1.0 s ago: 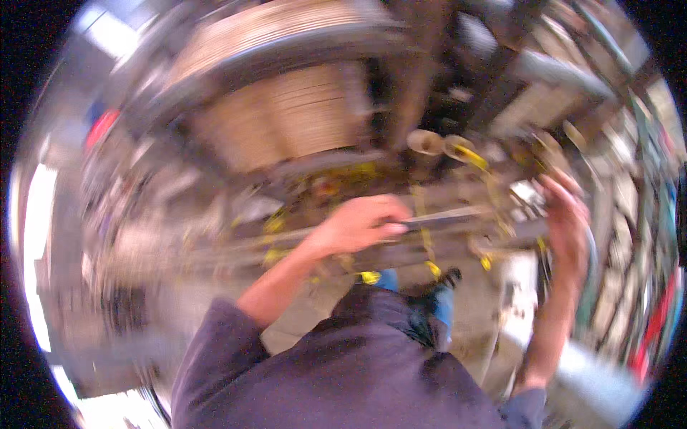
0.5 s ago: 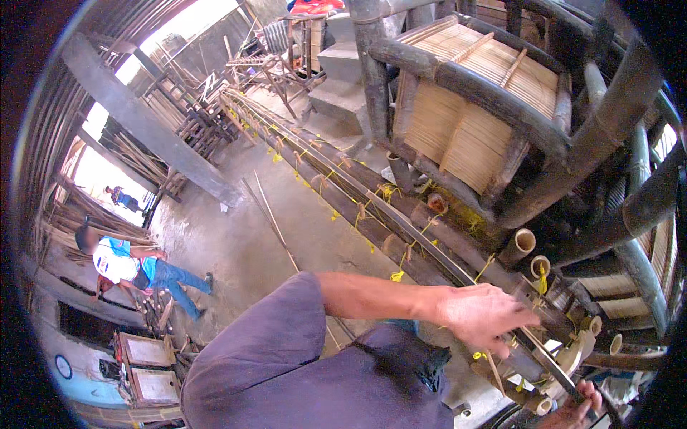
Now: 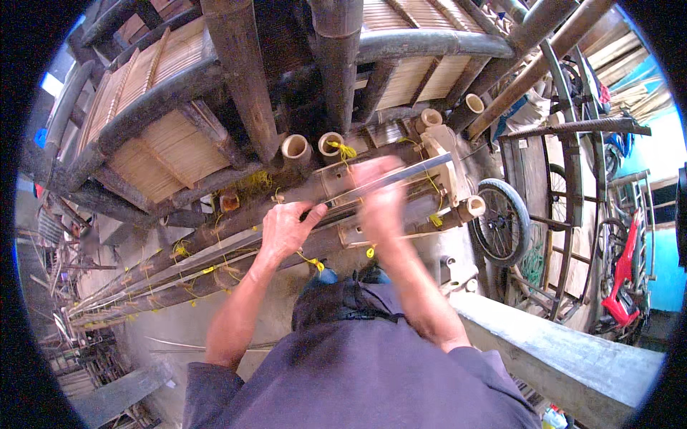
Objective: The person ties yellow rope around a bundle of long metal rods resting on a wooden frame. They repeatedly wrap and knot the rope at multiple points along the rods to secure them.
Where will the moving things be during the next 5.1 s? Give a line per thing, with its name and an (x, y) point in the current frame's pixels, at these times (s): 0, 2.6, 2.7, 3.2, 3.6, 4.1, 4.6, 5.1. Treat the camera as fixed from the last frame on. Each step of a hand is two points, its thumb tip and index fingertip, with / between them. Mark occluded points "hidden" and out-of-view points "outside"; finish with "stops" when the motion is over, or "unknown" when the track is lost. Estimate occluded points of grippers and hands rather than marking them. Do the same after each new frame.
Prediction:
long thin bamboo strip: (204, 257) (285, 209) (293, 220) (283, 226) (272, 228) (272, 228) (176, 270) (177, 264)
yellow cord with bundled ends: (432, 184) (437, 197) (429, 171) (429, 185) (419, 178) (426, 167) stops
yellow cord with bundled ends: hidden (286, 227) (286, 227) (286, 227) (286, 227) (286, 227) (259, 221) (291, 238)
left hand: (324, 207)/(312, 210) (419, 173)/(412, 171) (423, 186)/(417, 187) (419, 181)/(414, 181) (399, 113)/(401, 124) (290, 154)/(289, 149) (292, 226)/(289, 218) (287, 227)/(287, 227)
right hand: (366, 167)/(372, 174) (442, 223)/(442, 226) (450, 169)/(452, 166) (425, 193)/(412, 181) (421, 240)/(416, 238) (401, 288)/(389, 265) (256, 225)/(248, 217) (277, 266)/(285, 267)

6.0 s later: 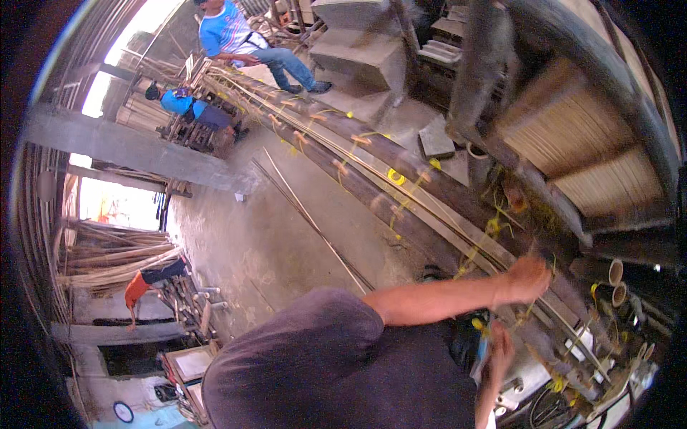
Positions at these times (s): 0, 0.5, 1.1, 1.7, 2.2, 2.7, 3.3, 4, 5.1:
long thin bamboo strip: (370, 172) (428, 191) (395, 175) (395, 175) (398, 167) (391, 161) (391, 161) (367, 152) (345, 133)
yellow cord with bundled ends: (526, 306) (556, 271) (542, 275) (544, 273) (544, 273) (544, 273) (544, 273) (544, 273) hidden
yellow cord with bundled ends: (486, 239) (486, 239) (486, 239) (486, 239) (492, 226) (484, 225) (454, 187) (454, 187) hidden
yellow cord with bundled ends: (433, 193) (433, 193) (433, 193) (433, 193) (433, 193) (433, 193) (433, 193) (419, 167) (425, 183)
left hand: (544, 286)/(536, 282) (540, 281)/(534, 275) (578, 215)/(566, 225) (506, 205)/(507, 198) (487, 232)/(483, 228) (527, 184)/(515, 191) (436, 124)/(441, 129) (425, 183)/(421, 180) (361, 87)/(368, 91)
right hand: (504, 327)/(504, 321) (569, 218)/(574, 218) (471, 310)/(474, 312) (452, 273)/(455, 269) (512, 170)/(514, 179) (422, 264)/(423, 265) (389, 251)/(394, 242) (427, 133)/(426, 133) (357, 264)/(383, 266)

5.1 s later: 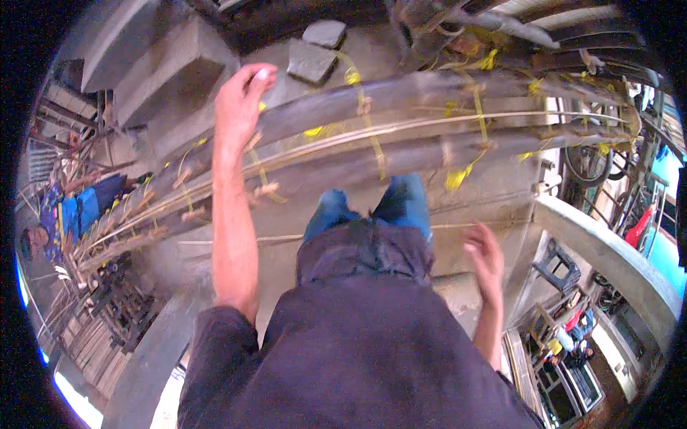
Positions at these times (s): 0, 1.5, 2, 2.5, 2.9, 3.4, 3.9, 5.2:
long thin bamboo strip: (311, 147) (311, 147) (210, 187) (209, 184) (209, 184) (209, 184) (203, 188) (127, 230)
yellow cord with bundled ends: (261, 172) (261, 172) (216, 178) (256, 174) (240, 170) (223, 181) stops
yellow cord with bundled ends: (189, 196) (189, 196) (189, 196) (189, 196) (189, 196) (189, 196) (195, 178) (180, 202)
left hand: (271, 70)/(277, 69) (271, 50)/(272, 53) (269, 168)/(268, 158) (247, 145)/(257, 145) (240, 80)/(244, 91) (143, 171)/(154, 162) (199, 192)/(199, 188) (138, 141)/(146, 133)
right hand: (472, 242)/(485, 217) (341, 261)/(322, 232) (157, 170)/(158, 148) (265, 230)/(259, 223) (234, 220)/(230, 211) (228, 239)/(232, 240) (158, 134)/(171, 123) (190, 264)/(192, 243)

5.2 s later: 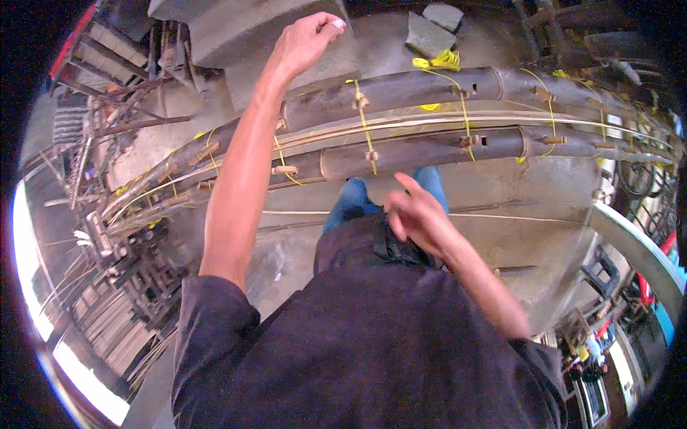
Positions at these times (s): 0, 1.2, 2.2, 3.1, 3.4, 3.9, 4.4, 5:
long thin bamboo strip: (429, 119) (429, 119) (384, 122) (431, 118) (431, 118) (443, 115) (392, 123) (392, 123)
yellow cord with bundled ends: (366, 129) (356, 128) (338, 142) (338, 142) (338, 142) (338, 142) (338, 142) hidden
yellow cord with bundled ends: (281, 152) (281, 152) (254, 136) (309, 141) (285, 149) stops
yellow cord with bundled ends: (215, 167) (215, 167) (215, 167) (215, 175) (216, 178) (220, 156) (209, 173) (198, 176)
left hand: (343, 29)/(340, 29) (354, 53)/(349, 63) (288, 148)/(290, 145) (271, 57)/(277, 71) (195, 158)/(211, 160) (227, 157)/(230, 157) (205, 121)/(216, 133) (177, 163)/(181, 153)
right hand: (393, 216)/(385, 189) (378, 131)/(373, 120) (152, 159)/(171, 138) (288, 226)/(272, 210) (241, 224)/(242, 203) (202, 98)/(218, 94) (241, 223)/(248, 221) (187, 219)/(191, 213)

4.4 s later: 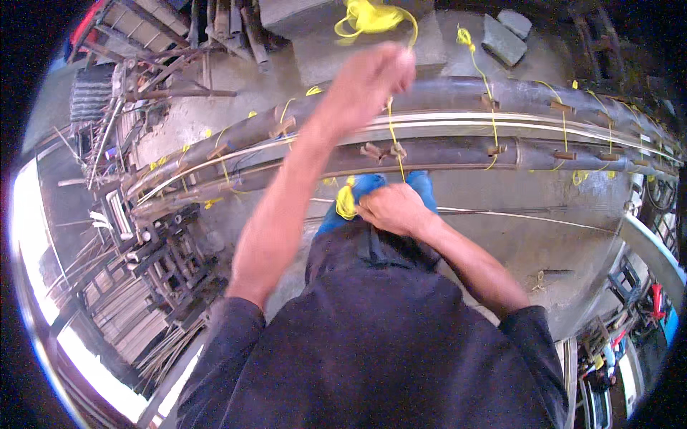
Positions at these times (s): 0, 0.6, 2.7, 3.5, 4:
long thin bamboo strip: (515, 122) (515, 122) (515, 122) (500, 114) (481, 111)
yellow cord with bundled ends: (394, 134) (377, 135) hidden hidden hidden
yellow cord with bundled ends: (286, 118) (305, 148) (462, 113) stops
yellow cord with bundled ends: (224, 168) (224, 168) (224, 168) (291, 151) (371, 126)
yellow cord with bundled ends: (183, 185) (183, 185) (183, 185) (183, 185) (230, 169)
left hand: (401, 64)/(399, 86) (292, 120)/(293, 109) (83, 283)/(76, 280) (235, 167)/(236, 157) (229, 158)/(230, 155)
right hand: (372, 208)/(378, 206) (306, 199)/(311, 192) (145, 287)/(119, 280) (180, 210)/(183, 203) (203, 177)/(209, 170)

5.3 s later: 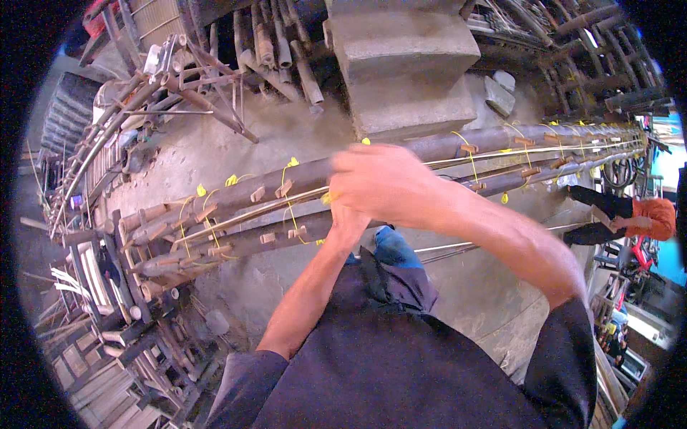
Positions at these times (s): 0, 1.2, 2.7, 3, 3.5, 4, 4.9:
long thin bamboo strip: (515, 151) (492, 150) (483, 151) (477, 156) (460, 166) stops
yellow cord with bundled ends: (335, 197) (381, 184) stops
yellow cord with bundled ends: (290, 209) (290, 209) (303, 185) (298, 178) (292, 214) (268, 220) (268, 220)
yellow cord with bundled ends: (213, 231) (213, 231) (213, 231) (213, 231) (213, 231) (213, 231) (227, 233)
left hand: (375, 187)/(369, 175) (317, 49)/(307, 53) (291, 209)/(288, 193) (298, 196)/(296, 196) (283, 155)/(284, 166) (214, 173)/(217, 173) (200, 205)/(210, 211)
right hand: (352, 206)/(347, 186) (345, 243)/(335, 226) (247, 233)/(248, 219) (256, 136)/(266, 134) (280, 279)/(288, 278) (242, 277)/(244, 271) (230, 284)/(235, 283)

